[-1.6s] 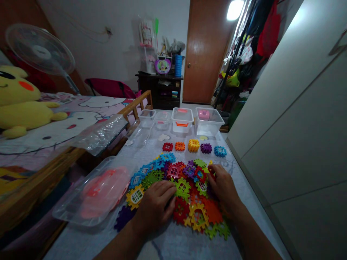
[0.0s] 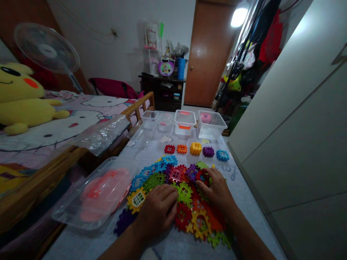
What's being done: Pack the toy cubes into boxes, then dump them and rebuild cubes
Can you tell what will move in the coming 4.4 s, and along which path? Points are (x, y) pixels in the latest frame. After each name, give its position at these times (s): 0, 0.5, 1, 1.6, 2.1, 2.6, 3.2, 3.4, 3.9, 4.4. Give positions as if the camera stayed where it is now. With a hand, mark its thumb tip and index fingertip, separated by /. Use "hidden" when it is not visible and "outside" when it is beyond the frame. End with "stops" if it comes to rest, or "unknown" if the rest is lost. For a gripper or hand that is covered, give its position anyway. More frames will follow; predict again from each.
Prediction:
red gear-edged toy tile: (203, 177) (203, 177) (205, 175) (169, 148) stops
purple gear-edged toy tile: (192, 173) (192, 173) (192, 173) (192, 173) (192, 173) (192, 173) (191, 173) (191, 173) (185, 187) (185, 187)
right hand: (199, 180)/(200, 172) (198, 180)/(200, 171) (200, 178)/(200, 166) (168, 152)/(168, 142) (167, 152)/(167, 142) (171, 147)/(172, 134) (192, 183)/(188, 172) (194, 182)/(188, 174) (194, 186)/(186, 169) (206, 170)/(201, 162)

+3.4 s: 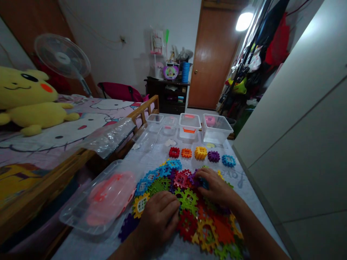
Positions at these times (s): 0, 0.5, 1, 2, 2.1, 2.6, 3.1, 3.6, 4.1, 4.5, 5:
green gear-edged toy tile: (207, 171) (207, 171) (208, 171) (214, 168) (217, 167) (213, 175) (223, 183) (225, 177) (222, 177) (209, 175) (209, 176)
purple gear-edged toy tile: (196, 179) (190, 193) stops
left hand: (175, 208)/(182, 206) (175, 206)/(182, 206) (175, 206)/(182, 206) (174, 204)/(180, 204) (173, 203)/(178, 202) (172, 201)/(177, 200) (172, 202)/(177, 201) stops
right hand: (199, 189)/(194, 180) (199, 193)/(191, 175) (211, 176)/(206, 167) (214, 174)/(210, 160) (217, 174)/(212, 160) (214, 180)/(209, 165) (225, 193)/(221, 182) (223, 173)/(220, 172) (221, 183)/(220, 174) (212, 183)/(206, 169) (210, 184)/(204, 170)

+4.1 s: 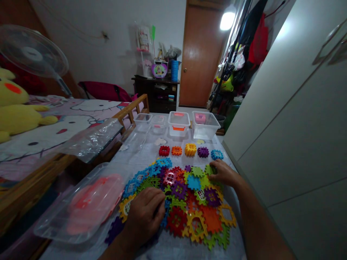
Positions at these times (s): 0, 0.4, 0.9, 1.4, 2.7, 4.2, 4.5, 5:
green gear-edged toy tile: (210, 170) (198, 170) (198, 171) (193, 165) (148, 152) stops
right hand: (210, 177)/(209, 169) (202, 177)/(196, 165) (199, 178)/(193, 165) (193, 172)/(188, 160) (148, 159)/(150, 149) (198, 173)/(195, 168) (199, 174)/(196, 169) (170, 169)/(165, 165)

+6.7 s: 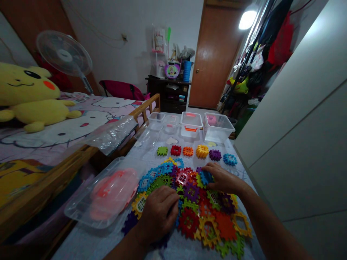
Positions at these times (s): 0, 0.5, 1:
solid blue gear-edged toy tile: (207, 176) (221, 163) (229, 157)
right hand: (208, 187)/(201, 171) (221, 170)/(215, 157) (231, 161)/(227, 152)

